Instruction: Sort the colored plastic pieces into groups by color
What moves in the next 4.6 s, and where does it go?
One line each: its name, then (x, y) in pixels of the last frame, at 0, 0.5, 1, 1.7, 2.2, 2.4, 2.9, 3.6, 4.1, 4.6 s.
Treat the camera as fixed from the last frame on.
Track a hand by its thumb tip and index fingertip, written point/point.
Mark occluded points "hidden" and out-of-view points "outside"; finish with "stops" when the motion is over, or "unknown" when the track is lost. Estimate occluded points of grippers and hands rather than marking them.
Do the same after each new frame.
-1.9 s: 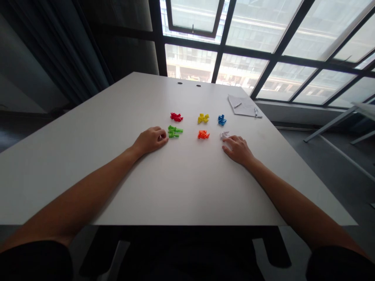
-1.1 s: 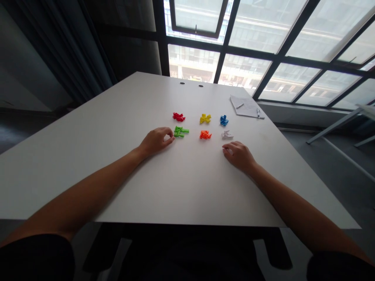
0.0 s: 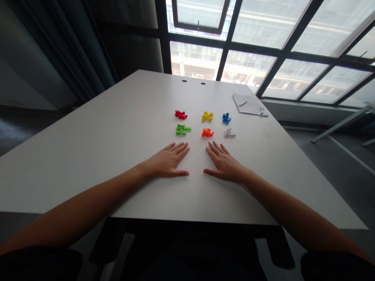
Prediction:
red plastic pieces: (181, 115) (181, 115) (181, 115) (181, 115) (181, 115) (182, 116) (188, 118) (197, 121) (195, 130) (200, 140)
yellow plastic pieces: (207, 117) (207, 117) (207, 117) (207, 117) (207, 117) (207, 117) (206, 115) (205, 127) (196, 135) (199, 135)
blue plastic pieces: (226, 118) (226, 118) (226, 118) (226, 118) (226, 118) (225, 118) (220, 121) (211, 126) (204, 131) (203, 133)
green plastic pieces: (182, 130) (182, 130) (182, 130) (182, 130) (182, 130) (182, 130) (183, 128) (192, 137) (190, 143) (191, 141)
white plastic pieces: (230, 133) (230, 133) (230, 133) (230, 133) (230, 133) (230, 133) (224, 127) hidden hidden (213, 142)
left hand: (189, 175)/(191, 148) (188, 176)/(192, 149) (196, 221)/(187, 217) (247, 243)/(261, 236) (181, 116)/(179, 112) (180, 111)/(175, 107) (203, 109)/(202, 111) (199, 125)/(198, 120) (202, 141)/(202, 126) (194, 131)/(196, 124)
right hand: (203, 173)/(204, 146) (203, 172)/(204, 147) (203, 172)/(203, 148) (204, 169)/(204, 149) (229, 126)/(230, 122) (223, 116)/(227, 111) (207, 111)/(206, 110) (206, 132)/(207, 122) (204, 139)/(202, 126) (209, 131)/(207, 124)

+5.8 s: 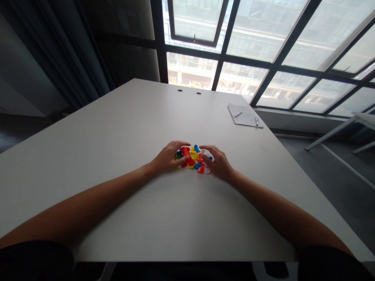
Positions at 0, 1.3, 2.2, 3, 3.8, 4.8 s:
red plastic pieces: (185, 152) hidden hidden (137, 133) stops
yellow plastic pieces: (193, 156) hidden hidden (138, 141) stops
blue plastic pieces: (197, 158) hidden hidden (147, 131) stops
green plastic pieces: (178, 156) (174, 157) (128, 137) stops
orange plastic pieces: (200, 163) (209, 167) (160, 133) (148, 132) stops
white plastic pieces: (207, 160) (205, 165) hidden (155, 131) stops
left hand: (189, 157)/(191, 147) (211, 172)/(210, 162) (162, 134)/(161, 132) (182, 165)/(186, 157) (189, 181)/(191, 157) unknown

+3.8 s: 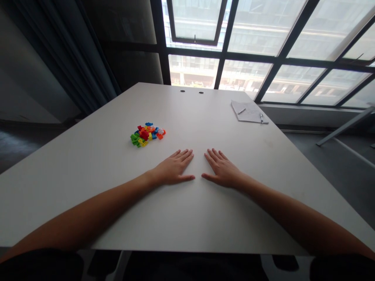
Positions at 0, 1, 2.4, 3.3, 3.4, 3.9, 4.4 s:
right hand: (201, 176)/(203, 154) (201, 175)/(204, 154) (211, 173)/(205, 155) (207, 168)/(204, 154) (208, 167)/(204, 154) (221, 151)/(219, 157) (220, 153)/(220, 158)

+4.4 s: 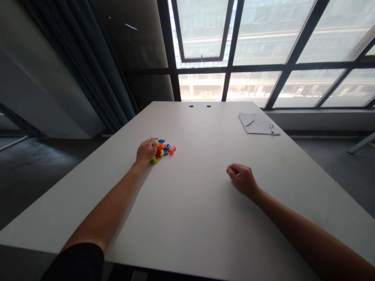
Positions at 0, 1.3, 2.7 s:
yellow plastic pieces: (159, 158) (158, 158) (172, 166)
blue plastic pieces: (166, 148) (165, 149) (184, 151)
green plastic pieces: (154, 161) (150, 158) (167, 167)
orange plastic pieces: (167, 149) (166, 149) (180, 156)
white plastic pieces: (172, 148) (172, 148) (190, 151)
left hand: (155, 142)/(158, 139) (202, 188)/(203, 166) (184, 157)/(183, 151)
right hand: (229, 169)/(229, 174) (214, 190)/(213, 170) (221, 178)/(217, 179)

